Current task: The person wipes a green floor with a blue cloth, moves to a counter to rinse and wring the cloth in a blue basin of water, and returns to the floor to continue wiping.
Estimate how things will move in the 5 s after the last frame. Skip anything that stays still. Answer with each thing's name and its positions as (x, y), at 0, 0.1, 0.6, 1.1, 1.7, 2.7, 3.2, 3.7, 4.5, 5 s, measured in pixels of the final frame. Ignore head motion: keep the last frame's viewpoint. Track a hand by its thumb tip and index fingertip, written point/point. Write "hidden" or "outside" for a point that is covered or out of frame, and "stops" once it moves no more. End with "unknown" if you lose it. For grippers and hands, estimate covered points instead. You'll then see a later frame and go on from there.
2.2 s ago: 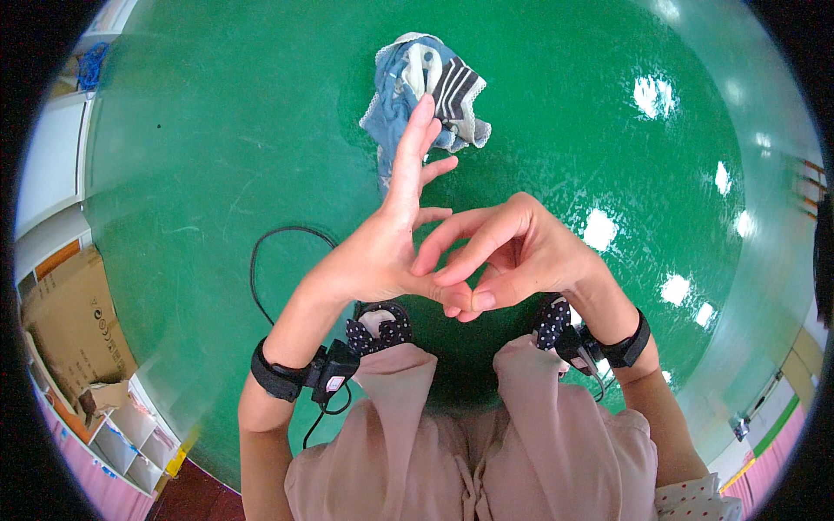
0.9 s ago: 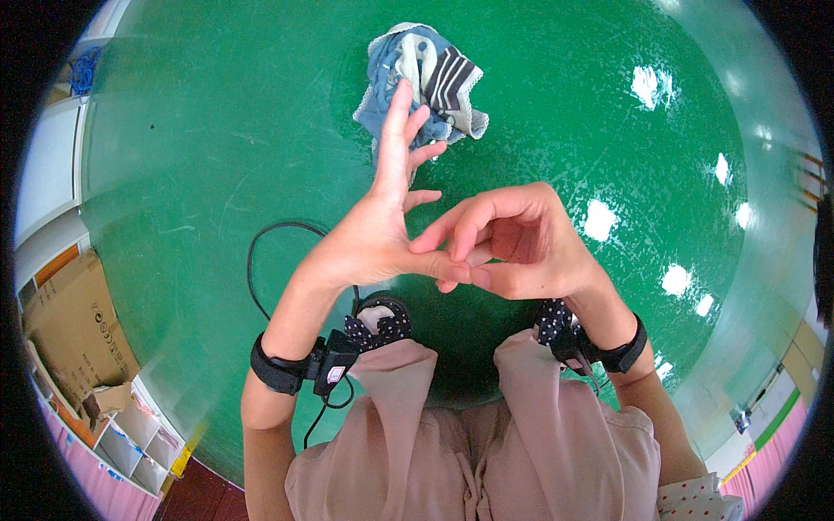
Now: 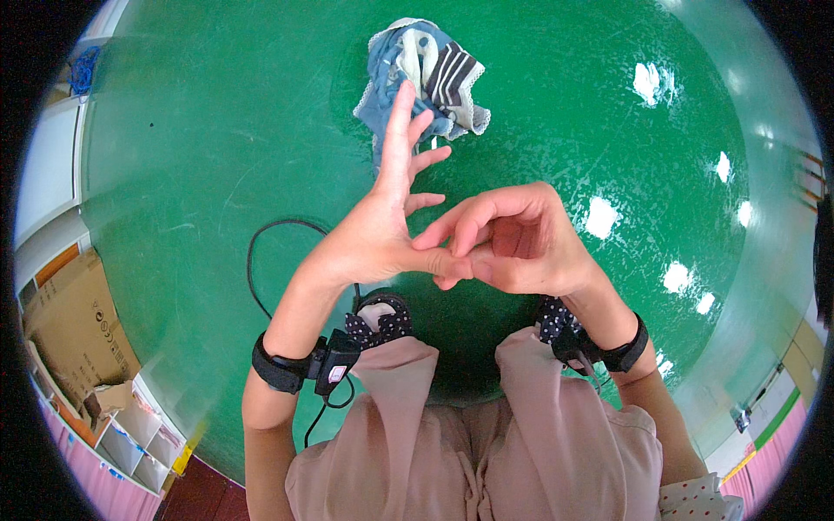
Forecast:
blue bear-print cloth: (417, 85) (417, 85) (417, 85) (417, 85) (394, 78) (358, 140) (381, 132) (426, 4) (687, 330) (685, 89)
left hand: (468, 275)/(398, 88) (471, 277)/(400, 92) (475, 264)/(405, 93) (408, 193)/(368, 138) (284, 148)/(277, 117) (281, 236)/(276, 207) (284, 241)/(270, 205) (374, 91)/(359, 50) (393, 92)/(388, 50) (216, 222)/(213, 188)
right hand: (467, 267)/(461, 257) (467, 265)/(461, 259) (489, 252)/(459, 225) (509, 153)/(516, 132) (537, 43)/(534, 52) (421, 163)/(399, 143) (331, 224)/(306, 227) outside (691, 332)/(698, 328) (653, 100)/(663, 76)

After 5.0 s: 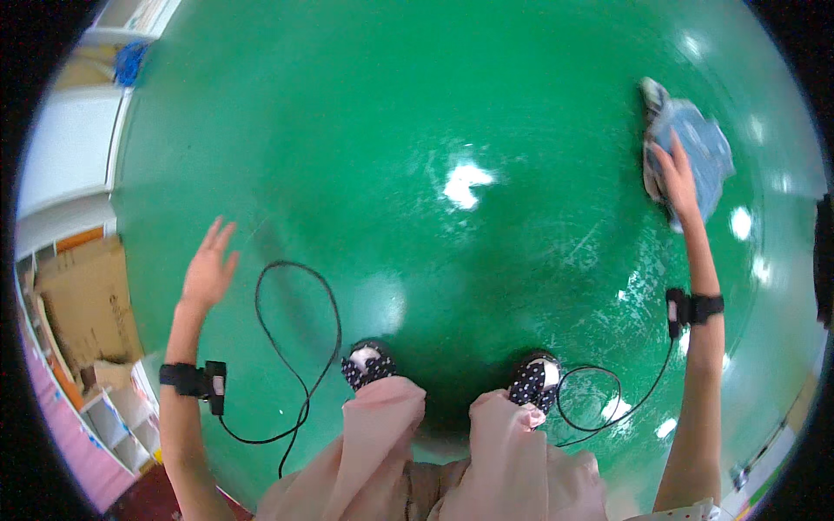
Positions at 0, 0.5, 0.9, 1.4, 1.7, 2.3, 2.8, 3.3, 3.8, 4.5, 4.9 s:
blue bear-print cloth: (687, 156) (319, 208) (410, 61) (655, 183) (661, 208) (408, 115) (266, 228) (357, 5) (550, 4) (296, 314) (298, 370)
left hand: (230, 258)/(230, 228) (227, 445)/(214, 430) (256, 429)/(247, 413) (231, 287)/(226, 257) (266, 272)/(258, 239) (286, 294)/(276, 269) (244, 294)/(223, 274) (257, 295)/(253, 250) (259, 303)/(250, 263) (253, 357)/(237, 342) (246, 366)/(243, 358)
right hand: (655, 168)/(667, 141) (336, 276)/(302, 271) (415, 99)/(391, 77) (639, 222)/(653, 190) (637, 247)/(650, 216) (417, 195)/(378, 176) (259, 258)/(240, 270) (313, 28)/(311, 12) (503, 1)/outside (338, 369)/(307, 377) (309, 382)/(309, 399)

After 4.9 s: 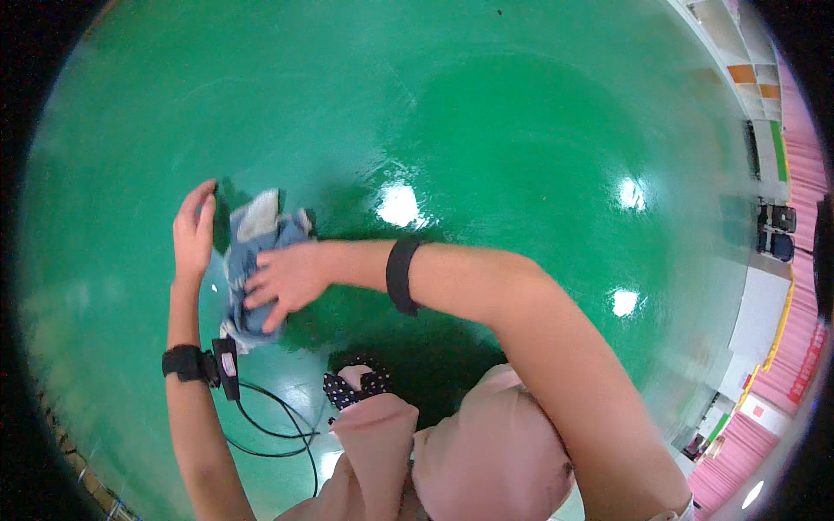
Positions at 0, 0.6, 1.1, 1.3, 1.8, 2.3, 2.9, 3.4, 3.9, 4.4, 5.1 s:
blue bear-print cloth: (265, 263) (408, 19) (651, 182) (655, 277) (587, 133) (311, 261) (332, 242) (339, 246) (337, 251) (311, 218) (321, 213)
left hand: (211, 194)/(211, 177) (332, 178)/(332, 136) (348, 185)/(351, 144) (347, 183)/(352, 143) (290, 148)/(276, 113) (266, 158)/(246, 135) (265, 230)/(263, 191) (316, 232)/(310, 199) (203, 289)/(202, 257) (164, 310)/(143, 286) (225, 303)/(229, 272)
right hand: (282, 296)/(262, 315) (399, 28)/(393, 8) (649, 198)/(656, 190) (642, 283)/(655, 280) (536, 128)/(546, 101) (351, 310)/(320, 320) (408, 188)/(411, 166) (405, 241)/(400, 210) (509, 221)/(519, 194) (404, 193)/(386, 183) (430, 212)/(410, 182)

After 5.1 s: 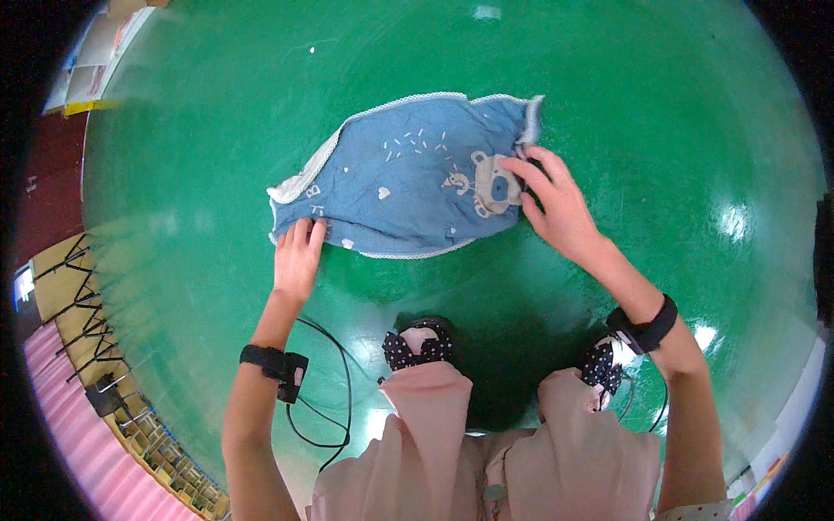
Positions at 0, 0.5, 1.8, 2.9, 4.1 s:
blue bear-print cloth: (410, 178) (426, 180) (355, 96) (263, 191) (676, 53)
left hand: (310, 250)/(319, 223) (307, 272)/(318, 243) (345, 160)/(323, 123) (275, 322)/(252, 305) (270, 368)/(246, 341)
right hand: (524, 193)/(505, 159) (579, 189)/(569, 148) (455, 133)/(417, 102) (279, 230)/(253, 240) (656, 49)/(659, 40)

